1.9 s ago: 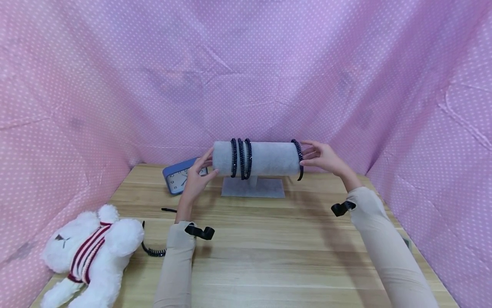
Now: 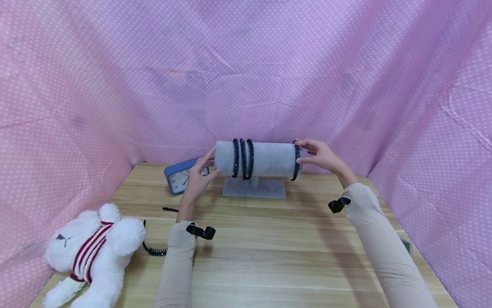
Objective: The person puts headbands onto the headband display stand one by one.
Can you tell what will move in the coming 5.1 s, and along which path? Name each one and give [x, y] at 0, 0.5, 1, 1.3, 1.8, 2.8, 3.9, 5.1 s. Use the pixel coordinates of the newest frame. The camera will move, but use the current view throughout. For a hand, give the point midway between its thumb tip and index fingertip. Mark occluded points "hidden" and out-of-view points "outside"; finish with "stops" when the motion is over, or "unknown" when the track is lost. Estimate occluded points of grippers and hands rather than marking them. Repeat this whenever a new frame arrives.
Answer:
black toothed headband: [298, 157] [297, 158] [296, 157] [292, 157] [290, 158] [285, 158] [276, 157] [262, 157]
right hand: [296, 153] [294, 153] [294, 153] [290, 153] [287, 153] [282, 153] [273, 151] [259, 149]

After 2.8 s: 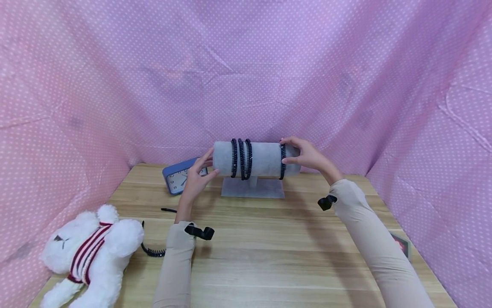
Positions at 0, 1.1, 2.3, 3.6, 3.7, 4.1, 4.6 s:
black toothed headband: [283, 157] [274, 157] [261, 157] stops
right hand: [280, 152] [271, 151] [257, 149] [253, 150] [253, 149] [253, 149] [257, 149]

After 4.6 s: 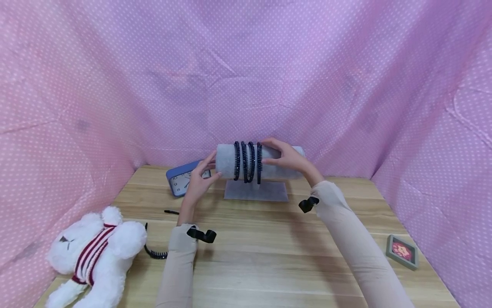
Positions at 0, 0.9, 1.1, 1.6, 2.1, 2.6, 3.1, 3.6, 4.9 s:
black toothed headband: [159, 255] [159, 255] [159, 255] [159, 255] [159, 255] [159, 255] [185, 245] [199, 234] [209, 224]
left hand: [215, 163] [213, 156] [212, 153] [211, 168] [205, 206] [196, 220] [196, 226] [209, 216] [204, 227]
right hand: [260, 152] [282, 158] stops

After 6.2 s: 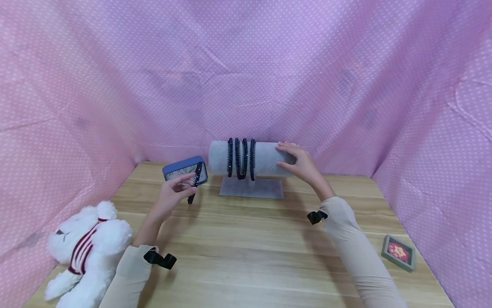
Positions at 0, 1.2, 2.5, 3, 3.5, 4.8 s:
black toothed headband: [195, 181] [202, 164] [209, 155] [211, 155] stops
left hand: [191, 183] [196, 160] [205, 156] [207, 155] [208, 154] [210, 152]

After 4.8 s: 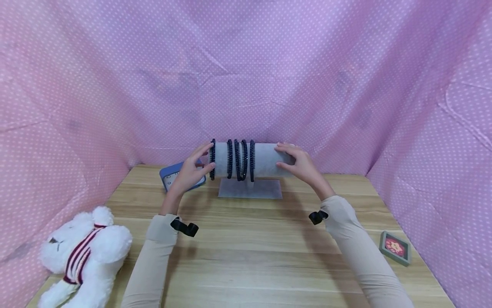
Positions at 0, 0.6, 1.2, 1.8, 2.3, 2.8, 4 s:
left hand: [210, 154] [213, 154] [215, 154] [218, 154] stops

